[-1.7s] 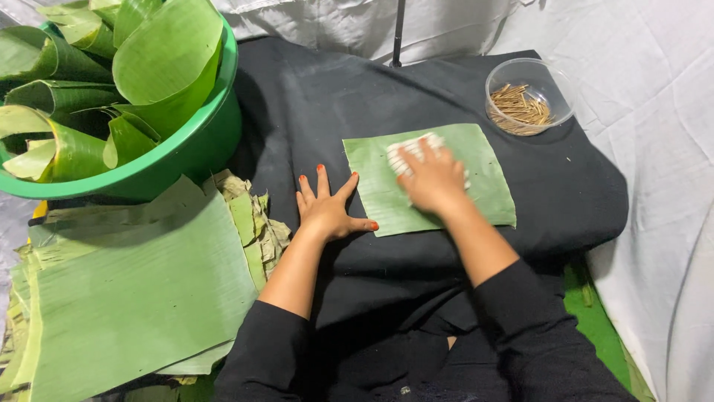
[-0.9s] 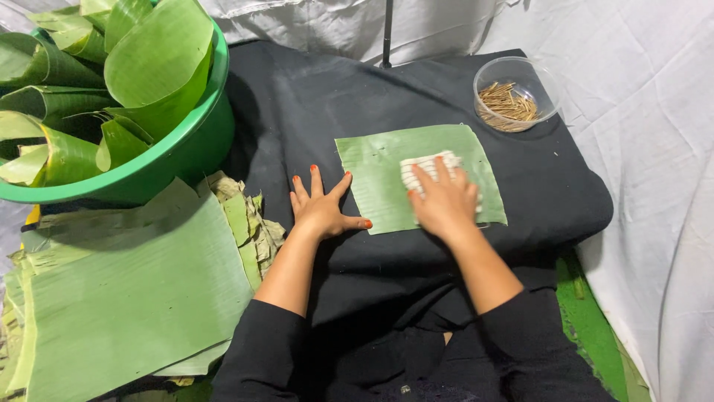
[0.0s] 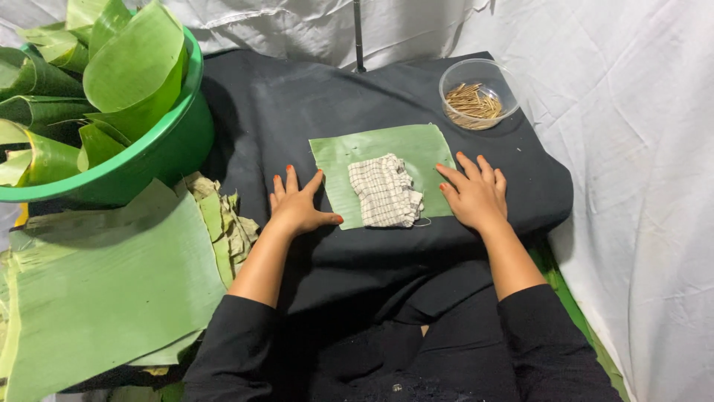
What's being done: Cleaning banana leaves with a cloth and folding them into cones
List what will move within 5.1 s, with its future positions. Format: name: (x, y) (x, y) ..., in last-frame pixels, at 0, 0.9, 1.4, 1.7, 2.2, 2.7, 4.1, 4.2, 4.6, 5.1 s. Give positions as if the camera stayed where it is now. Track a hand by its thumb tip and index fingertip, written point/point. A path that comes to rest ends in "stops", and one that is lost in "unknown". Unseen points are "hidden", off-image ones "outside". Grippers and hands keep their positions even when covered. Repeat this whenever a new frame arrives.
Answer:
white checked cloth: (385, 192) (345, 190) (387, 181) (353, 176) (371, 166) (327, 153) (391, 172) (394, 172) (341, 179) (384, 185)
left hand: (343, 220)/(319, 172) (385, 200)/(371, 180) (425, 191)/(414, 169) (391, 180)/(378, 162) (408, 174)/(398, 154) (360, 157)/(349, 141) (429, 184)/(419, 164) (432, 188)/(422, 164) (379, 188)/(368, 168) (424, 201)/(414, 179)

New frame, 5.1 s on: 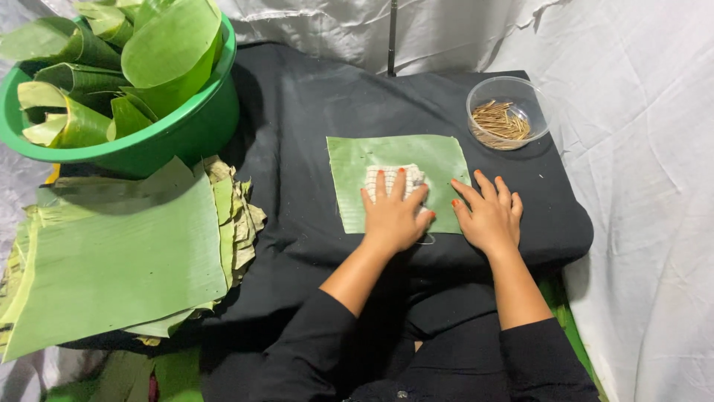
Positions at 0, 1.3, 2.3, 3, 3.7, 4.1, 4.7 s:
white checked cloth: (394, 192) (342, 165) (394, 178) (342, 185) (335, 182) (294, 157) (283, 185)
left hand: (432, 214)/(425, 190) (382, 170)/(368, 152) (434, 191)/(425, 171) (377, 193)/(369, 173) (371, 188)/(363, 169) (319, 169)/(318, 149) (358, 233)/(355, 202)

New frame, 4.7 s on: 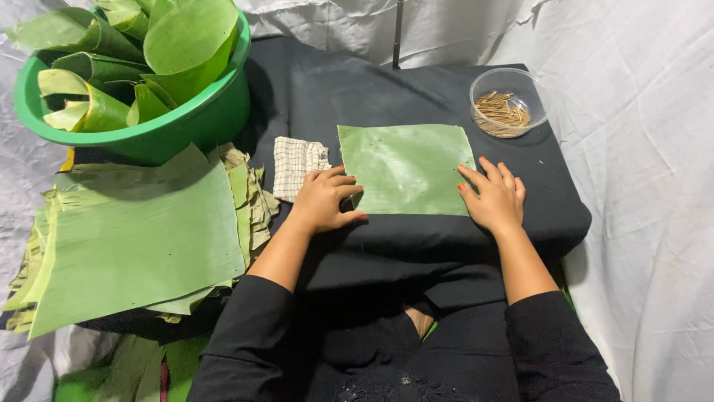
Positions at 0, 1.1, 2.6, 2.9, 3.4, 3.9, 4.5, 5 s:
white checked cloth: (300, 169) (300, 169) (300, 169) (300, 169) (300, 169) (300, 169) (293, 164) (284, 138)
square-cut banana leaf: (407, 170) (407, 170) (416, 158) (412, 140) (395, 146) stops
left hand: (365, 218)/(362, 189) (357, 208)/(358, 193) (338, 134)/(345, 131) (345, 145)/(343, 134) (335, 166)/(332, 158) (344, 171)/(342, 160) (328, 192)/(313, 154) (303, 157)/(294, 126)
right hand: (462, 186)/(460, 169) (471, 217)/(468, 199) (503, 132)/(504, 126) (490, 99)/(493, 97) (457, 121)/(470, 96) (429, 178)/(429, 154) (427, 183)/(429, 160) (427, 182)/(429, 160)

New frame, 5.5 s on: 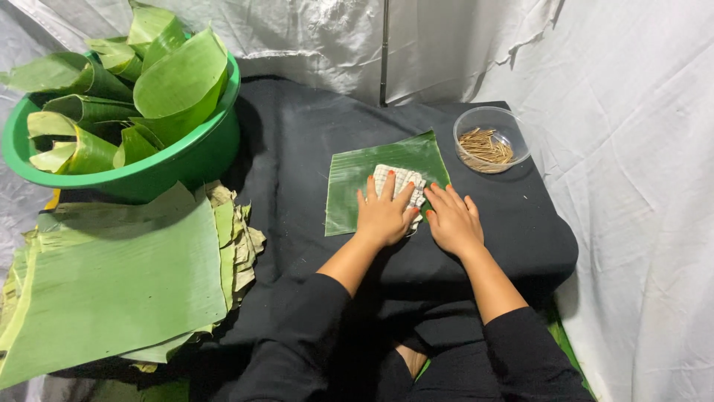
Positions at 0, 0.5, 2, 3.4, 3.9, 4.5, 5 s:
white checked cloth: (398, 194) (336, 191) (358, 161) (382, 194) (339, 202) (374, 203) (352, 201)
left hand: (417, 210)/(410, 187) (357, 197)/(344, 179) (377, 167)/(364, 152) (407, 205)/(391, 182) (362, 211)/(345, 189) (397, 214)/(381, 191) (377, 207)/(357, 187)

